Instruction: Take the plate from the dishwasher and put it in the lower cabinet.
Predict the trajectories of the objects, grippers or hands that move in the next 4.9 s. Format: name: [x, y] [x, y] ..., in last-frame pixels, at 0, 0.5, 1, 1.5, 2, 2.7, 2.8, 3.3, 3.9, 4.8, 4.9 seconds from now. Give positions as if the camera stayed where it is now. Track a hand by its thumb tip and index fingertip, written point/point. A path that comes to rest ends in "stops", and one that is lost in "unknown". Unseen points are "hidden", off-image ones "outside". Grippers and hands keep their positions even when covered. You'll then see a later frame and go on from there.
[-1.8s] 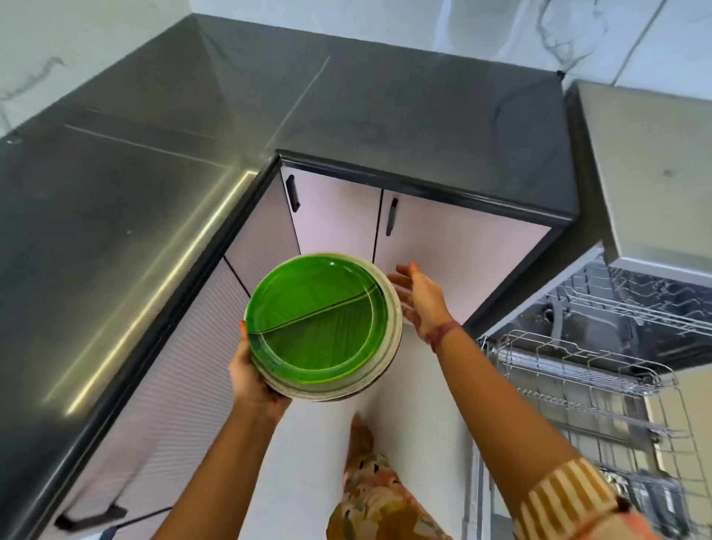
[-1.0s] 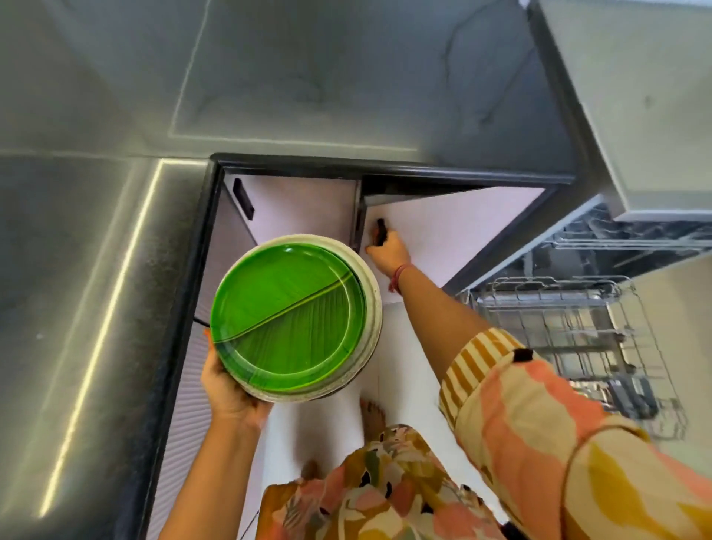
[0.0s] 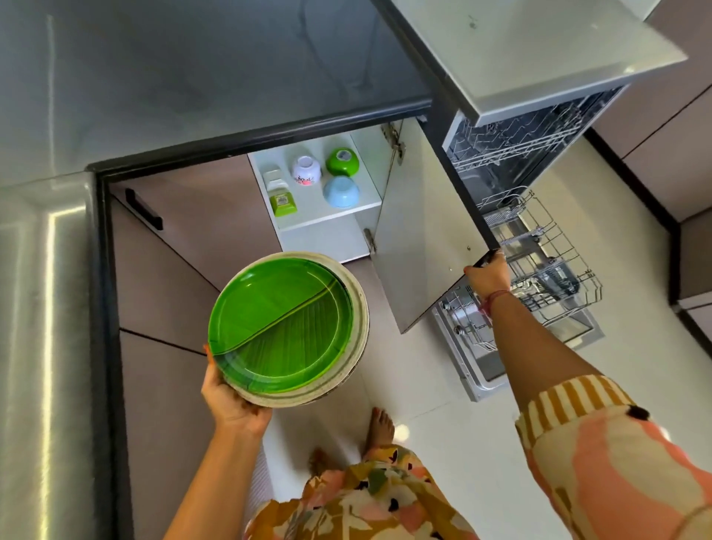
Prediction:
stack of plates with green top plate: [287, 328] [315, 311] [331, 287] [332, 265] [324, 252] [317, 248] [316, 248] [312, 245] stops
pale pink cabinet door with black handle: [425, 228] [437, 218] stops
left hand: [222, 343]/[247, 325] [253, 319]/[276, 306] [286, 295]/[307, 280] [304, 264]/[312, 264] [306, 258]/[307, 259] [300, 264]/[294, 258] [299, 265]/[293, 259] [307, 266]/[309, 265] [307, 272]/[312, 268] [374, 318]/[379, 314] [387, 333]/[391, 327]
right hand: [468, 271]/[490, 253] [446, 279]/[466, 272] [374, 253]/[361, 265] [358, 242]/[353, 249] [349, 238]/[344, 244] [345, 238]/[344, 241] [343, 239]/[344, 240] [339, 239]/[340, 242] [342, 252]/[341, 253] [419, 300]/[410, 294] [436, 308]/[428, 301]

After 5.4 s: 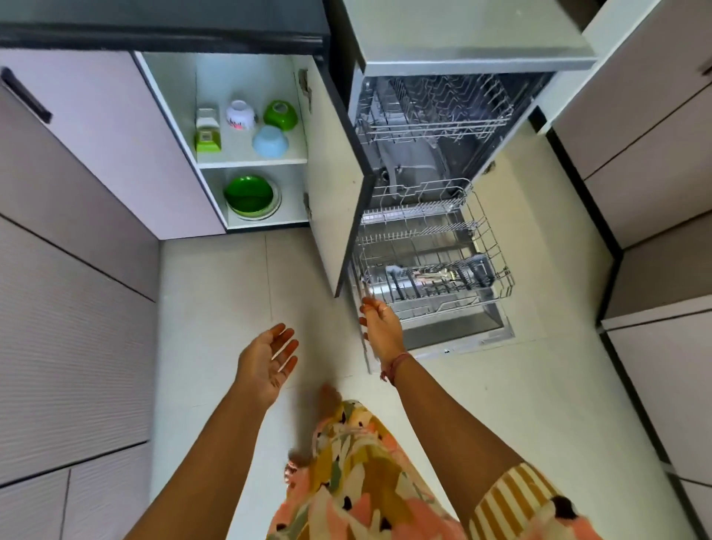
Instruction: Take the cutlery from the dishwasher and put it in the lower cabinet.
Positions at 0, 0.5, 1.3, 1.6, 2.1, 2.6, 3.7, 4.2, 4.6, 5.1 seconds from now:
fork with red-patterned handle: hidden hidden hidden hidden hidden hidden hidden hidden [186, 191] [174, 99]
steel table knife: hidden hidden hidden hidden hidden hidden hidden [261, 295] [210, 229] [204, 156]
left hand: [276, 332]/[288, 327] [387, 296]/[391, 295] [428, 280]/[422, 268] [431, 285]/[420, 270] [426, 285]/[421, 275] [428, 281]/[426, 278] [416, 309]/[425, 310] [282, 355]/[283, 367] [229, 269]/[230, 282] [205, 187]/[204, 198]
right hand: [366, 303]/[360, 302] [448, 295]/[442, 291] [438, 283]/[429, 270] [430, 287]/[426, 270] [433, 283]/[427, 276] [440, 277]/[433, 277] [403, 298]/[411, 298] [281, 337]/[230, 317] [216, 245]/[227, 238] [206, 184]/[198, 185]

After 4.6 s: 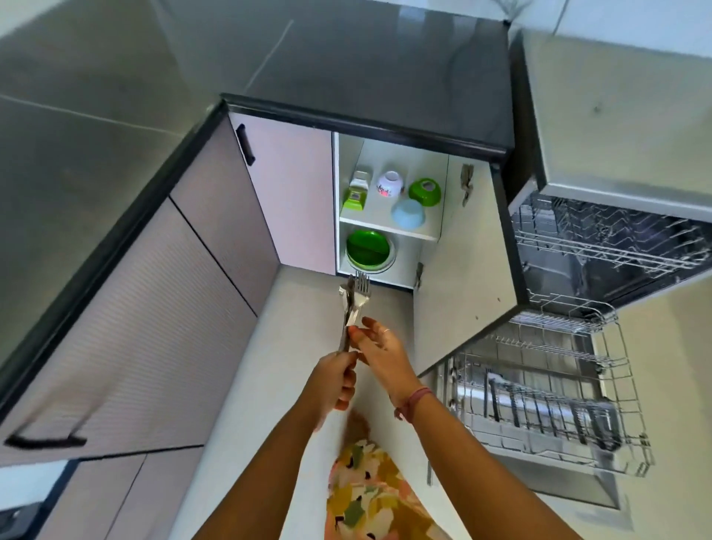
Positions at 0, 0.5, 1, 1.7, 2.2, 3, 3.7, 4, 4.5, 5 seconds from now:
fork with red-patterned handle: [359, 303] [364, 176] [361, 196] [374, 256] [381, 259] [366, 254] stops
fork with red-patterned handle: hidden hidden hidden [371, 253] [365, 249] [364, 251] [373, 253] [385, 261] stops
steel table knife: [347, 312] [361, 235] [361, 236] [383, 257] [379, 249] [379, 250] [381, 248] [374, 246] stops
left hand: [351, 356]/[349, 373] [351, 262]/[349, 275] [359, 252]/[363, 263] [383, 266]/[388, 269] [378, 262]/[379, 265] [379, 264]/[380, 266] [380, 262]/[383, 263] [374, 259]/[378, 260] stops
right hand: [349, 331]/[357, 321] [354, 261]/[346, 259] [361, 259]/[355, 255] [389, 265]/[387, 265] [394, 267]/[397, 268] [378, 262]/[377, 264] [389, 260]/[387, 259] [403, 266]/[403, 268] stops

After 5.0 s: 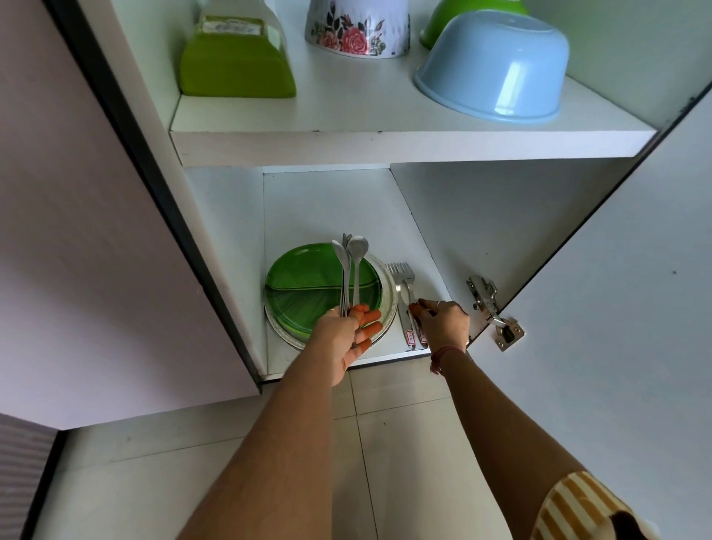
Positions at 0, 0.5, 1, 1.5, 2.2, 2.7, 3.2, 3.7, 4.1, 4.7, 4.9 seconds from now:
fork with red-patterned handle: [414, 303] [430, 306] stops
steel spoon: [357, 273] [390, 270] [427, 285] [425, 293] stops
steel spoon: [344, 268] [377, 267] [370, 269] [364, 266] [378, 279] [374, 275] [448, 298] [444, 298] stops
steel table knife: [346, 276] [380, 273] [363, 272] [365, 274] [372, 277] [373, 264] [367, 264] [367, 265] [377, 269] [399, 279] [411, 295]
steel table knife: hidden hidden hidden [371, 263] [383, 263] [376, 258] [369, 262] [370, 263] [379, 267] [417, 272] [425, 281]
left hand: [360, 313]/[371, 312] [391, 312]/[396, 311] [368, 308]/[386, 309] [363, 288]/[387, 304] [385, 294]/[399, 305] [390, 291]/[408, 296] [379, 289]/[396, 293] [380, 292]/[396, 299] [391, 291]/[411, 292] [419, 308]/[428, 317] [407, 316]/[414, 315]
right hand: [413, 304]/[419, 301] [381, 302]/[377, 307] [430, 305]/[431, 304] [426, 311]/[432, 309] [390, 296]/[387, 300] [403, 322]/[404, 314] [455, 322]/[458, 320] [456, 330]/[453, 335] [426, 325]/[420, 327] [422, 327]/[416, 323] [431, 326]/[429, 325]

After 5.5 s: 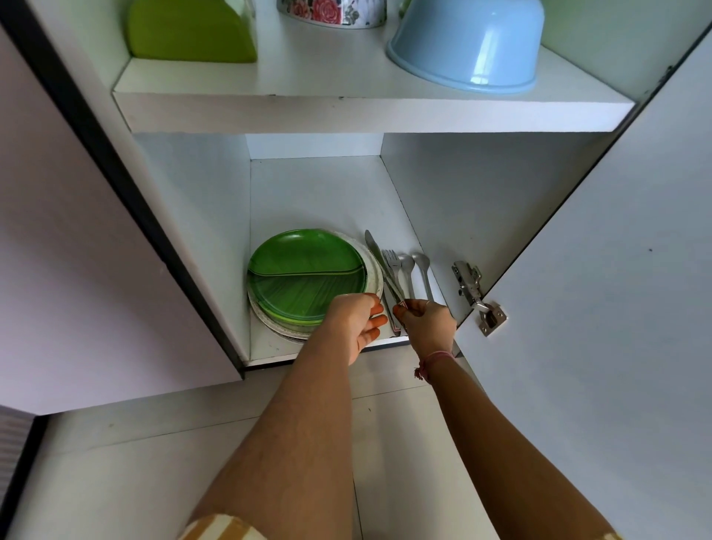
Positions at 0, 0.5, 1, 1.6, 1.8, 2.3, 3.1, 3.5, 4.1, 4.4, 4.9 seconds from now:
pale pink cabinet door with black handle: [617, 306] [617, 306] [617, 306] [617, 306] [617, 306] [617, 306] hidden hidden hidden hidden outside
steel table knife: [388, 275] [400, 281] [397, 281] [399, 286] [399, 286] [399, 286] [399, 286] hidden hidden hidden hidden
left hand: [373, 306]/[381, 303] [367, 306]/[376, 304] [365, 306]/[373, 302] [368, 304]/[377, 301] [366, 299]/[378, 297] [411, 325]/[433, 330] unknown
right hand: [399, 304]/[403, 302] [409, 308]/[413, 309] [398, 309]/[406, 308] [401, 311]/[414, 303] [413, 306]/[422, 300] [575, 351]/[550, 363] unknown

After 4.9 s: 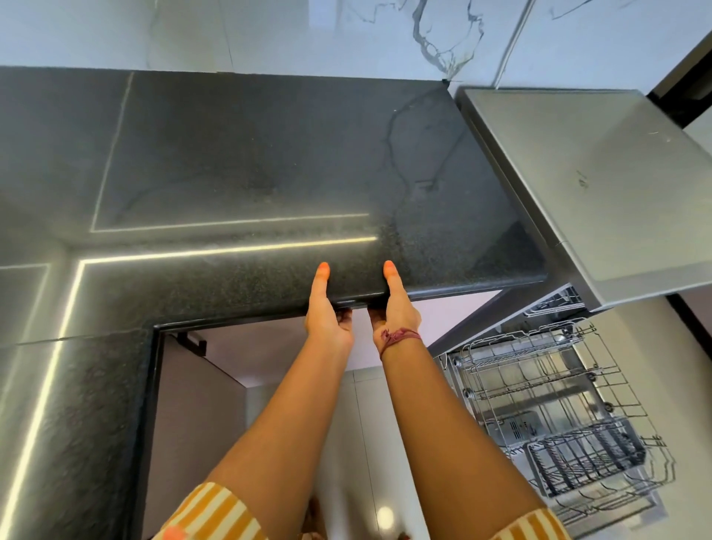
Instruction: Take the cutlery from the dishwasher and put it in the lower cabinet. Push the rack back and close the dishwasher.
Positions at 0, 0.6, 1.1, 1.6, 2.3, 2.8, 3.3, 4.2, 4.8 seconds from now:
pale pink cabinet door with black handle: [428, 317] [400, 333] stops
wire dishwasher rack: [556, 418] [556, 418] [556, 418] [556, 418] [556, 418] [556, 418] [563, 400] [534, 308] [544, 314]
left hand: [333, 265]/[335, 281] [358, 332]/[362, 330] outside outside outside [637, 502]/[650, 509] [605, 489]/[612, 481] [533, 328]/[541, 333] [543, 352]/[548, 354]
right hand: [380, 268]/[378, 288] [416, 327]/[407, 328] [599, 507]/[604, 515] outside outside [644, 490]/[638, 500] [622, 475]/[613, 474] [547, 326]/[536, 335] [553, 342]/[547, 348]

